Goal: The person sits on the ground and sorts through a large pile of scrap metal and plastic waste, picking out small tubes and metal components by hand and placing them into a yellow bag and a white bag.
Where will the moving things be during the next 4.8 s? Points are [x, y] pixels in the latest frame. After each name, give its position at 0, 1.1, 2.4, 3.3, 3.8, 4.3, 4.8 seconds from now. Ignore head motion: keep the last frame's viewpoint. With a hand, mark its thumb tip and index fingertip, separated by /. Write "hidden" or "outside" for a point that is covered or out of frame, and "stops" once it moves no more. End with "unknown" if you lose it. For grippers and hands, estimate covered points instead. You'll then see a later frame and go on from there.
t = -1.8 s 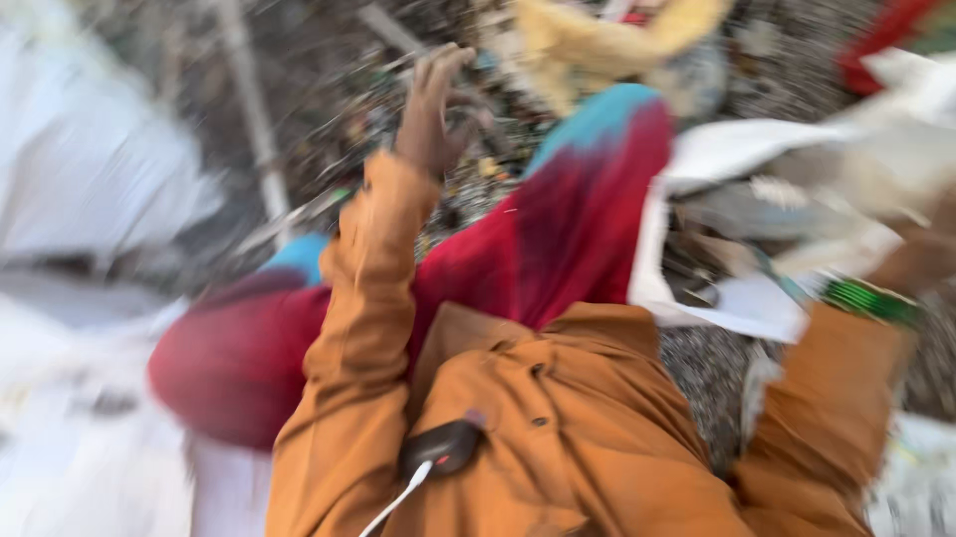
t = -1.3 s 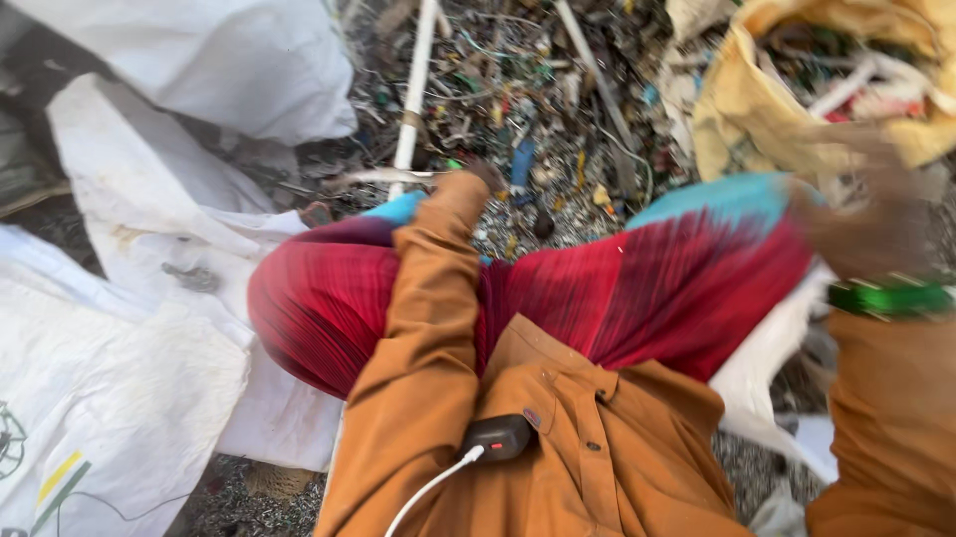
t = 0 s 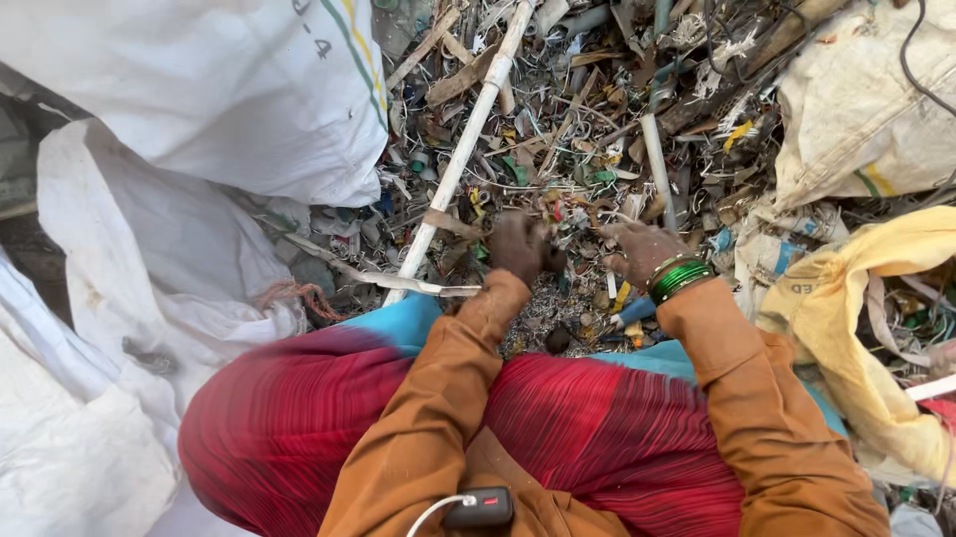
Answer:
bunch of small whitish tube scraps: [609, 230] [634, 224] [656, 166] [631, 171] [608, 164] [670, 177] [655, 191]
left hand: [536, 223]/[527, 212] [538, 146]/[518, 124] [629, 199]/[614, 141] [418, 90]/[405, 78] [515, 140]/[509, 111] [531, 185]/[520, 172] [560, 58]/[536, 29]
right hand: [608, 259]/[607, 224] [628, 258]/[627, 220] [642, 161]/[663, 129] [625, 176]/[633, 151] [574, 192]/[605, 120] [657, 200]/[684, 157] [641, 207]/[659, 172]

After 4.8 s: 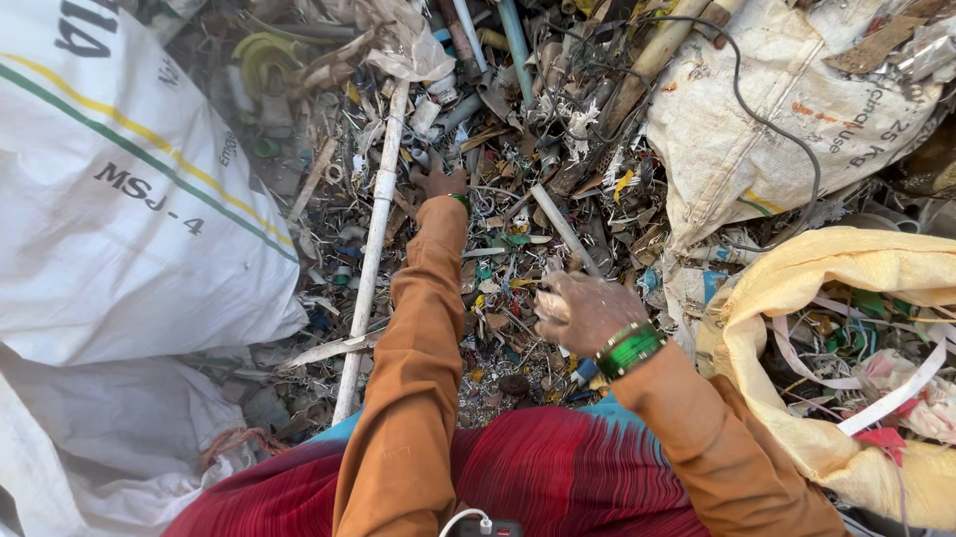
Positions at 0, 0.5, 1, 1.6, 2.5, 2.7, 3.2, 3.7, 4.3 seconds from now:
short grey pipe piece: [460, 112] [460, 112] [460, 112] [482, 160] [495, 355] [529, 349] [496, 355] [467, 332] [527, 382]
bunch of small whitish tube scraps: [551, 306] [526, 280] [569, 277] [544, 304] [541, 352] [542, 349] [538, 372] [580, 368] [549, 388]
left hand: [457, 168]/[428, 148] [521, 257]/[498, 231] [485, 183]/[482, 169] [472, 207]/[460, 187] [522, 373]/[505, 362] [533, 388]/[532, 368] [526, 383]/[529, 340] [495, 343]/[482, 324] [538, 401]/[538, 351]
right hand: [538, 328]/[552, 283] [534, 302]/[515, 240] [573, 293]/[556, 259] [565, 323]/[538, 287] [546, 325]/[534, 329] [558, 325]/[543, 326] [537, 367]/[549, 332] [569, 375]/[587, 346] [538, 375]/[552, 358]

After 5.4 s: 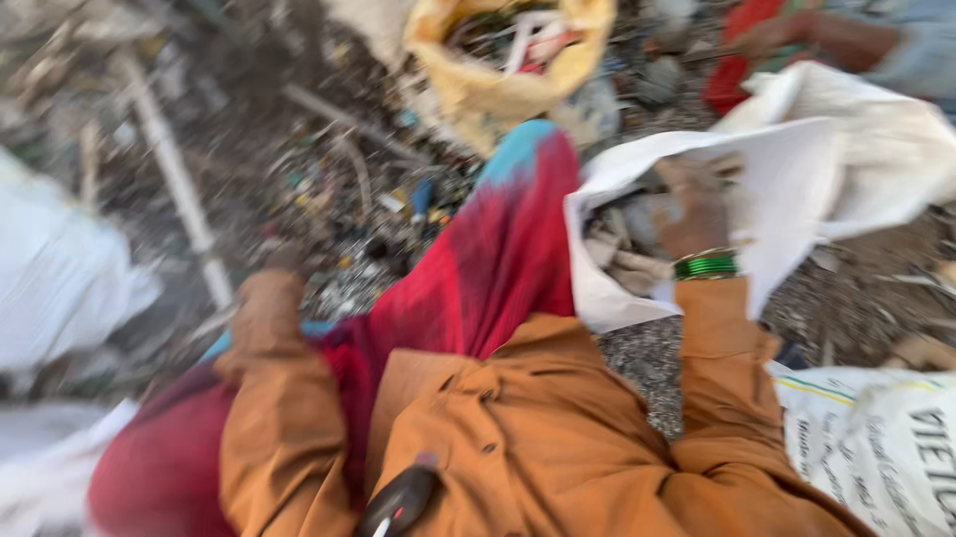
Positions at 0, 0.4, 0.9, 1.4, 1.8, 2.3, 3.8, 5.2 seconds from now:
short white pipe: [351, 125] [351, 125] [351, 125] [351, 125] [329, 135] [249, 99] [334, 263] [326, 217]
left hand: [311, 273]/[306, 260] [316, 291]/[305, 277] [301, 293]/[290, 283] [324, 295]/[319, 289] [319, 296]/[312, 287] [314, 295]/[313, 282] [324, 296]/[322, 282] [332, 292]/[325, 281]
right hand: [655, 205]/[666, 164] [417, 231]/[402, 207] [396, 236]/[401, 221] [375, 202]/[387, 189] [379, 173]/[378, 135] [299, 126]/[310, 121] [386, 261]/[390, 242] [371, 250]/[370, 238]

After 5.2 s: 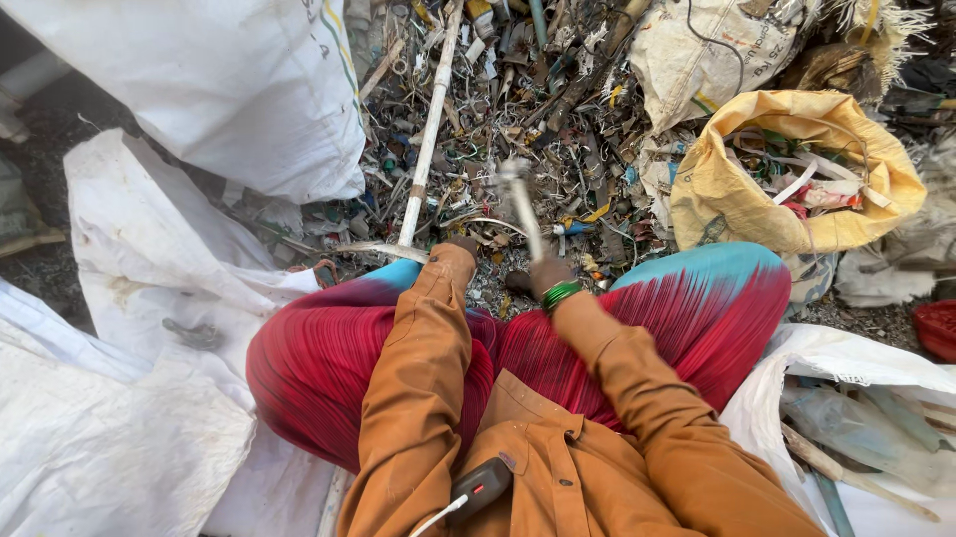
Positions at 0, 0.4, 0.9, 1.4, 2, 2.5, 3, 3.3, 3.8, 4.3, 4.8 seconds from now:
short white pipe: [527, 218] [554, 216] [507, 214] [484, 250] [532, 236] [524, 244] [510, 229] [550, 180] [508, 219] [477, 207] [445, 172]
right hand: [537, 265]/[539, 253] [567, 254]/[568, 239] [537, 254]/[537, 239] [520, 273]/[518, 262] [553, 268]/[558, 264] [551, 278]/[554, 269] [541, 262]/[543, 255] [561, 212]/[564, 208] [535, 254]/[532, 233] [500, 241]/[500, 237] [475, 206]/[473, 198]

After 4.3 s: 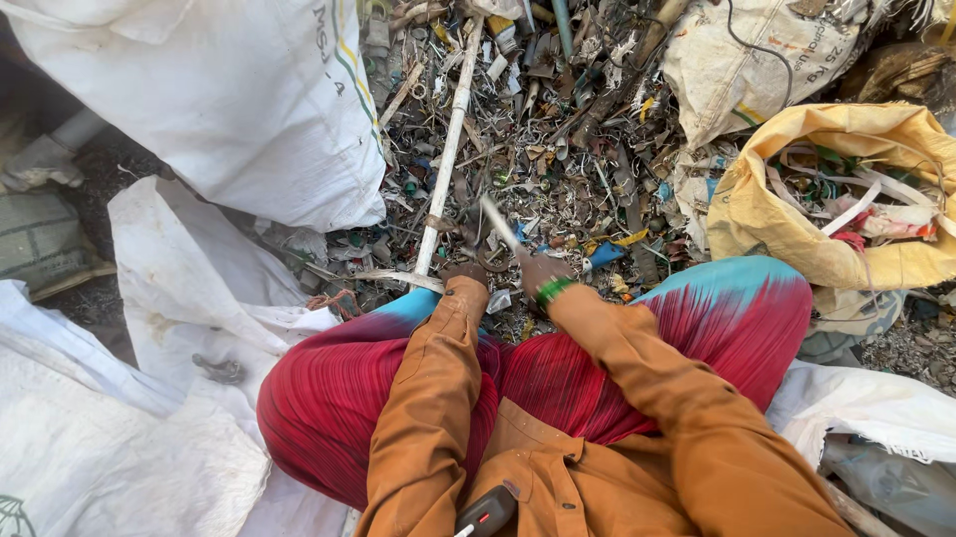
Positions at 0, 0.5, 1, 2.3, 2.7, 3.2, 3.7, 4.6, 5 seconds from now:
short white pipe: [503, 228] [471, 193] [545, 223] [504, 204] [543, 227] [543, 241] [477, 287] [534, 278] [591, 204]
left hand: [479, 284]/[478, 275] [481, 282]/[479, 278] [479, 280]/[479, 275] [476, 290]/[477, 282] [477, 290]/[478, 282] [474, 297]/[475, 291] [464, 304]/[464, 299] stops
right hand: [527, 262]/[527, 257] [502, 227]/[500, 219] [575, 251]/[566, 240] [525, 241]/[524, 232] [574, 260]/[568, 247] [583, 270]/[571, 253] [526, 295]/[500, 284] [572, 292]/[559, 281] [637, 221]/[625, 210]

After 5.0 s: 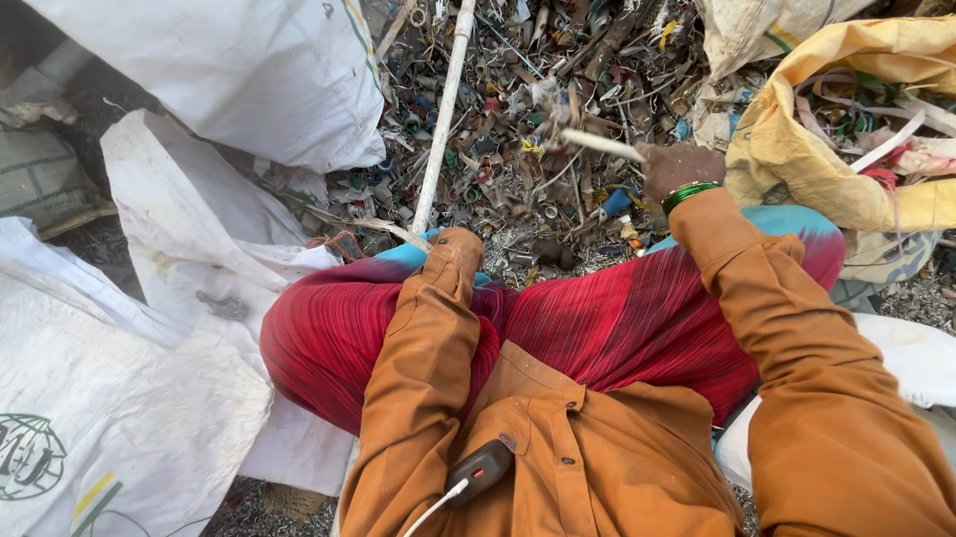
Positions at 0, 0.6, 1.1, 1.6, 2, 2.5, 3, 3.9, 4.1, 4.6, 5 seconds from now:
short white pipe: [602, 145] [507, 182] [526, 218] [595, 75] [566, 88] [580, 79] stops
bent cream tube piece: hidden hidden hidden hidden hidden [562, 139] [630, 118] [626, 105] [620, 116] [574, 140] [613, 88]
thin white strip with red tip: hidden hidden hidden hidden hidden hidden [505, 149] [551, 168] [545, 181] [561, 137] [600, 91]
left hand: [468, 254]/[467, 249] [467, 259]/[467, 255] [472, 254]/[472, 250] [463, 212]/[464, 206] [470, 183]/[471, 177] [558, 145]/[555, 142] [544, 175]/[528, 177] [535, 157]/[513, 149] [547, 168]/[546, 150] [574, 160]/[581, 154] [522, 141]/[505, 134]
right hand: [655, 163]/[642, 149] [552, 215]/[554, 196] [578, 219]/[570, 215] [639, 107]/[639, 94] [622, 144]/[614, 107] [562, 157]/[558, 128] [625, 102]/[634, 87] [611, 121]/[636, 50] [608, 107]/[620, 70] [568, 146]/[576, 136] [594, 106]/[612, 89]

